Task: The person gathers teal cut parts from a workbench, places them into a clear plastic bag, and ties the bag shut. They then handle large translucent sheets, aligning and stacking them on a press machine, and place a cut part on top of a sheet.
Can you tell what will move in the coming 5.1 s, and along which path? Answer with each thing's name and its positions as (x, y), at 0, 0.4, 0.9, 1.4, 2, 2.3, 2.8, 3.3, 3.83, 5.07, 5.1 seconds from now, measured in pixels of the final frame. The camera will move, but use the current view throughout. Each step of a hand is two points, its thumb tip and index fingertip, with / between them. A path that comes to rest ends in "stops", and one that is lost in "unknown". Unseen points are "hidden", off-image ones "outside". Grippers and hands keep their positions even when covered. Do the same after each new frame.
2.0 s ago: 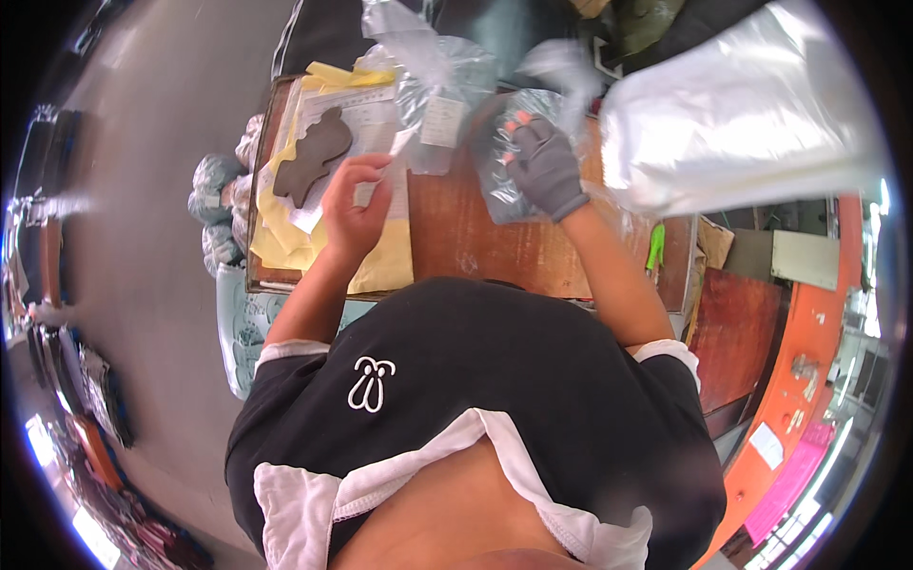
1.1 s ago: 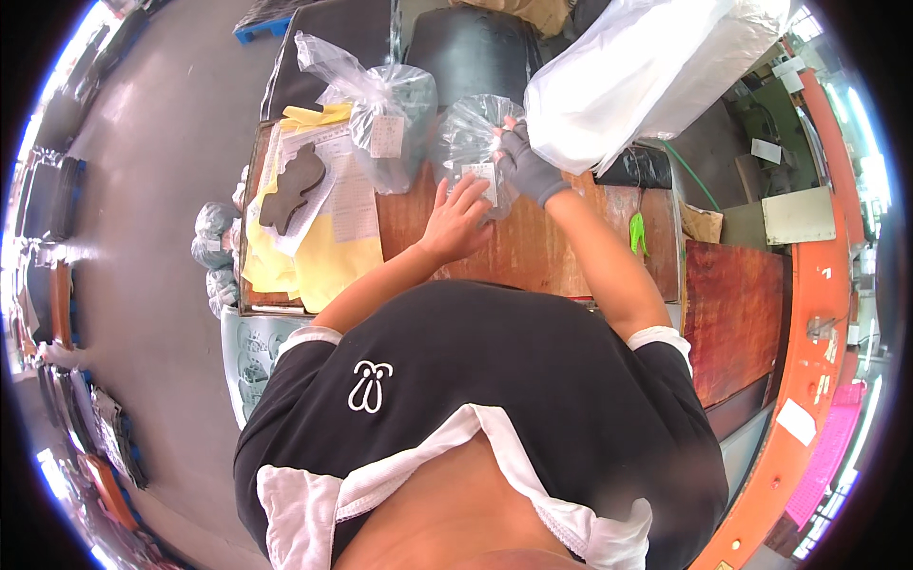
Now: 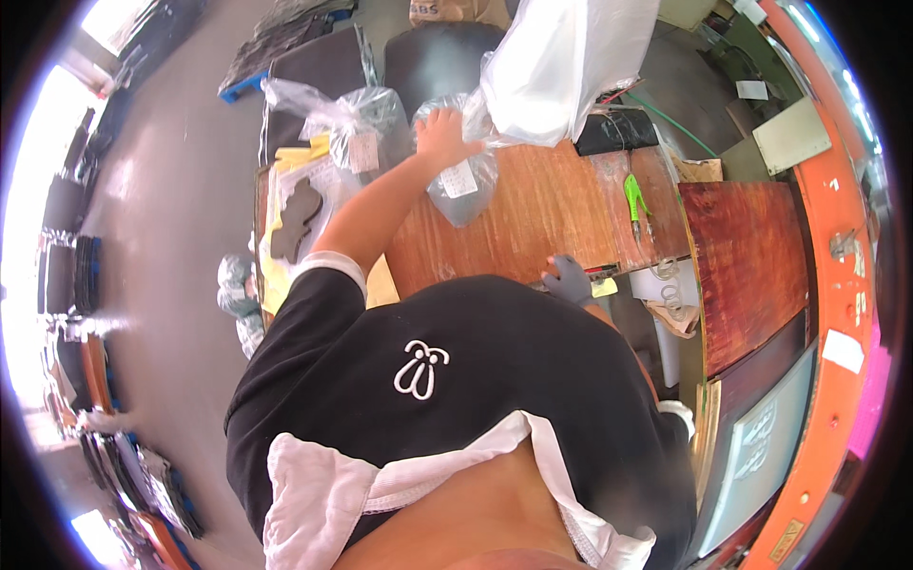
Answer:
tied clear plastic bag of teal parts: (456, 160) (453, 162) (436, 146) stops
small white paper label: (458, 178) (453, 169) (425, 143) (427, 148) (423, 142) (423, 142) (423, 142) (423, 142) hidden hidden hidden
teal sheet with cut-out holes: (767, 439) (767, 439) (767, 439) (767, 439) (767, 439) (767, 439) (767, 439) (767, 439) (767, 439) (774, 504) (774, 505)
left hand: (476, 146)/(458, 120) (459, 117)/(448, 118) (440, 98)/(432, 94) (442, 130)/(422, 102) (408, 286)/(389, 258) (405, 288)/(387, 257) (458, 251)/(457, 229) (601, 377)/(610, 368) (691, 422)/(699, 421) (733, 413)/(729, 403) (734, 413)/(730, 406)
right hand: (545, 276)/(551, 262) (564, 332)/(566, 335) (571, 323)/(570, 322) (563, 317)/(566, 318) (568, 317)/(573, 317) (557, 333)/(562, 333) (543, 363)/(547, 362) (555, 423)/(554, 426) (675, 482)/(673, 480) (711, 535)/(702, 542) (713, 535)/(704, 540)

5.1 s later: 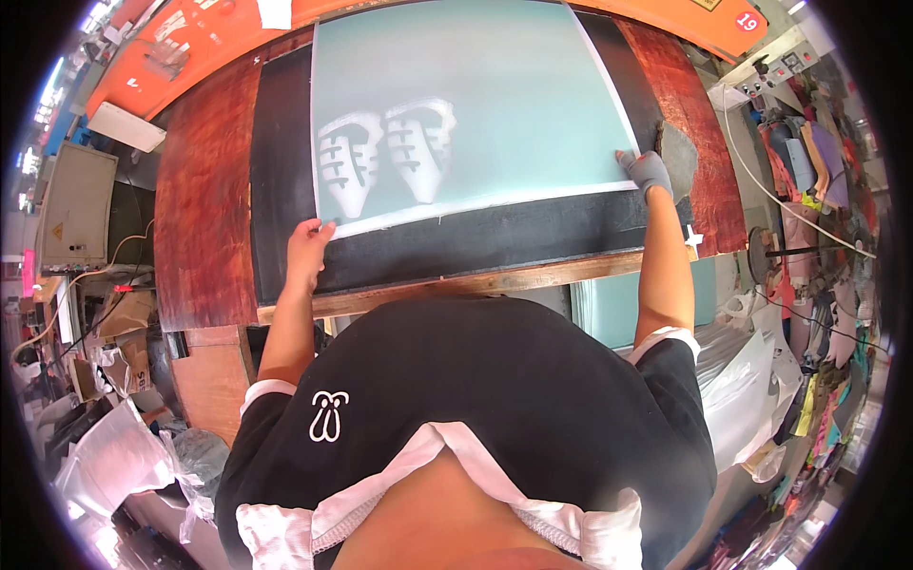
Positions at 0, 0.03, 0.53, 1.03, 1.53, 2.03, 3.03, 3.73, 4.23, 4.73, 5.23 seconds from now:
teal sheet with cut-out holes: (464, 111) (463, 109) (457, 55) (429, 47) (470, 101) (461, 112) (543, 220) (555, 249) (756, 426) (681, 446) (708, 435)
left hand: (332, 224)/(321, 233) (331, 222)/(323, 232) (407, 187)/(416, 171) (429, 150)/(422, 120) (340, 222)/(342, 225) (303, 205)/(300, 206) (289, 249)/(293, 249) (345, 201)/(352, 186) (706, 397)/(710, 379) (646, 389)/(666, 364) (505, 227)/(490, 185)
right hand: (618, 153)/(634, 162) (619, 151)/(630, 160) outside (673, 9)/(659, 9) (628, 158)/(622, 160) (617, 200)/(611, 200) (623, 274)/(621, 261) (654, 325)/(656, 309) (690, 529)/(697, 524) (641, 481)/(648, 486) (663, 354)/(675, 344)

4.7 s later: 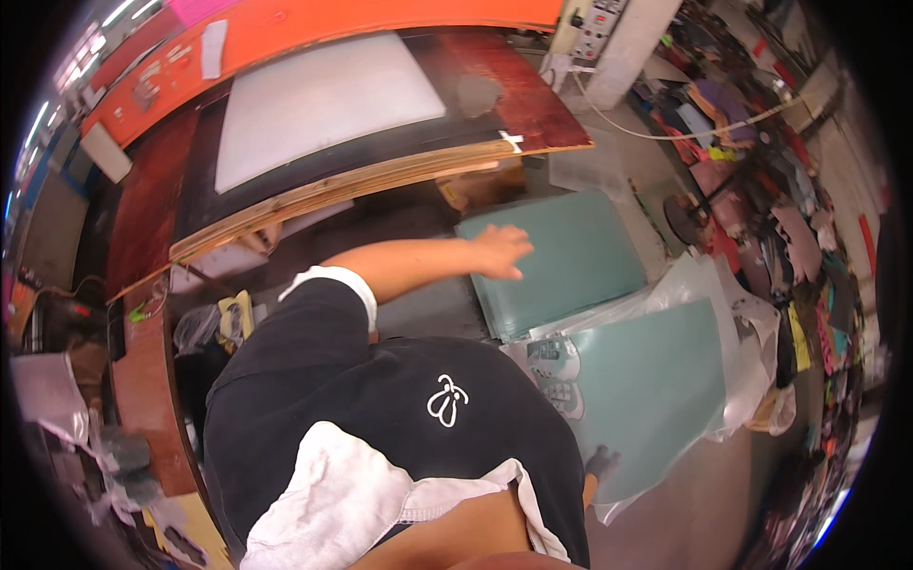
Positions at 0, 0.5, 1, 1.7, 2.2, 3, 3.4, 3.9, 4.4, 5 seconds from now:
teal sheet with cut-out holes: (642, 392) (664, 359) (664, 359) hidden hidden hidden hidden hidden hidden hidden
large white cutting board: (325, 103) (325, 103) (325, 103) (313, 112) (310, 108) (302, 118) (317, 126) (320, 138) (313, 142) (256, 164)
left hand: (514, 281)/(529, 252) (330, 160)/(319, 136) (284, 143)/(280, 128) (235, 170)/(225, 160) (227, 181)/(222, 181) (219, 195)/(206, 179) (285, 85)/(271, 81) (335, 97)/(333, 85) (295, 220)/(316, 232) (204, 256)/(221, 260)
right hand: (605, 444)/(620, 451) (525, 247)/(539, 239) (401, 140)/(419, 128) (437, 106)/(459, 105) (442, 106)/(455, 113) (446, 152)/(462, 155) (438, 145)/(460, 150) (432, 137)/(444, 148) (419, 134)/(437, 152) (385, 53)/(394, 51)

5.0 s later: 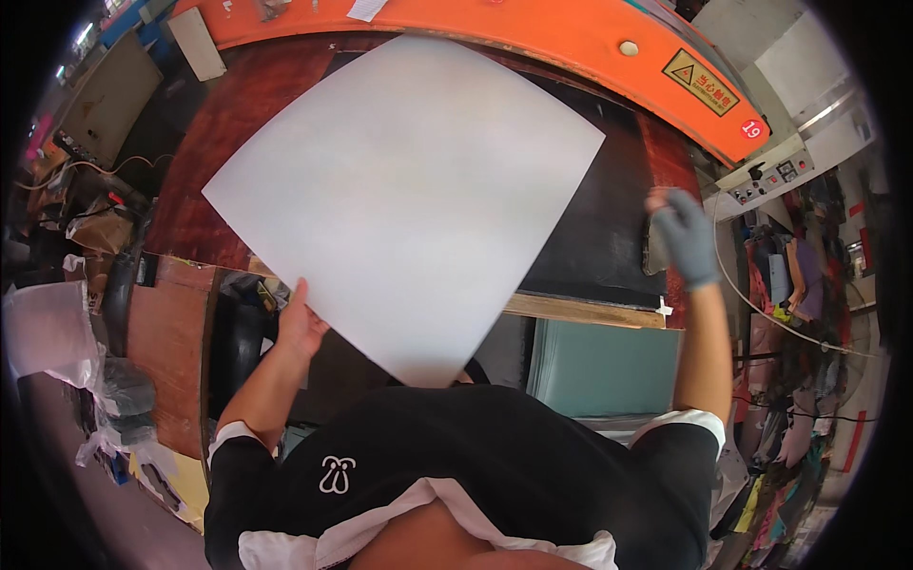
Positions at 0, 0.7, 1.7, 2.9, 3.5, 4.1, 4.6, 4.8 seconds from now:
large white cutting board: (407, 192) (399, 183) (396, 172) (316, 204) (291, 216) (280, 212) (300, 223) (324, 207)
left hand: (301, 280)/(318, 283) (247, 291)/(264, 294) (266, 329)/(283, 332) (313, 312)/(324, 311) (215, 316)/(235, 316) (195, 318)/(210, 329) (213, 345)/(232, 354) (221, 327)/(237, 338)
right hand: (650, 207)/(653, 200) (524, 183)/(536, 159) (515, 109)/(531, 108) (483, 207)/(486, 211) (442, 159)/(454, 154) (392, 90)/(416, 95) (446, 134)/(466, 146) (503, 161)/(517, 177)

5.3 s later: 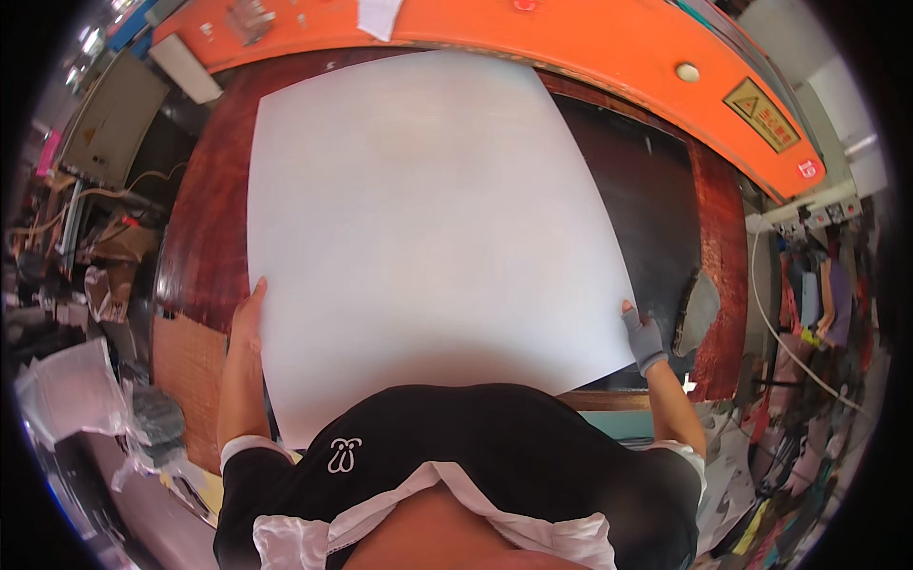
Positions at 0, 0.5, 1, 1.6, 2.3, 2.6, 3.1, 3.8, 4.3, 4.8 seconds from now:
large white cutting board: (428, 235) (525, 218) (496, 228) (490, 228) (490, 211) (492, 206) (493, 208) (500, 201) stops
left hand: (265, 277)/(276, 288) (381, 163)/(378, 185) (304, 146)/(278, 116) (351, 305)/(328, 277) (346, 305)/(327, 263) (344, 294)/(326, 255) (348, 287)/(326, 250) (397, 283)/(382, 238) (417, 189)/(401, 160) (379, 183)/(364, 160)
right hand: (625, 305)/(624, 319) (672, 320)/(665, 337) (704, 247)/(717, 240) (646, 298)/(666, 297) (644, 298)/(658, 303) (639, 295)/(654, 300) (639, 299)/(654, 297) (621, 288)/(643, 279) (570, 256)/(589, 231) (557, 267)/(578, 246)

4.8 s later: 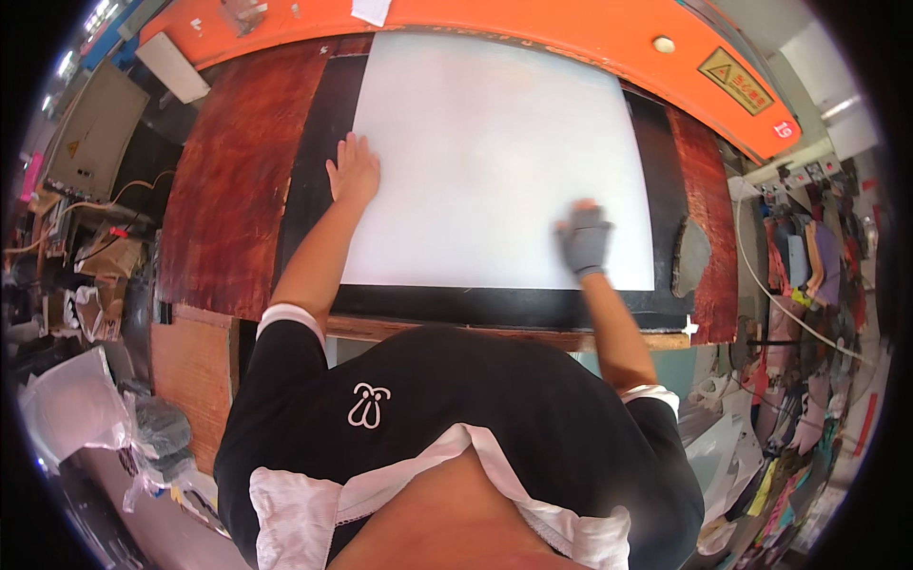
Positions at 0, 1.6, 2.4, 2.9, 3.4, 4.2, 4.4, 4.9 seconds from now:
teal sheet with cut-out holes: (681, 480) (681, 480) (681, 480) (681, 480) (681, 480) (681, 480) (681, 480) (661, 536)
left hand: (381, 160)/(364, 139) (613, 149)/(613, 127) (439, 304)/(446, 270) (367, 254)/(348, 229) (544, 338)/(566, 310) (601, 433)/(607, 424) (627, 462)/(629, 451) (616, 454)/(626, 437)
right hand: (557, 228)/(575, 207) (568, 339)/(582, 321) (568, 327)/(579, 313) (563, 330)/(571, 322) (585, 389)/(594, 377) (589, 503)/(596, 502) (603, 540)/(600, 544) (569, 557)/(558, 562)

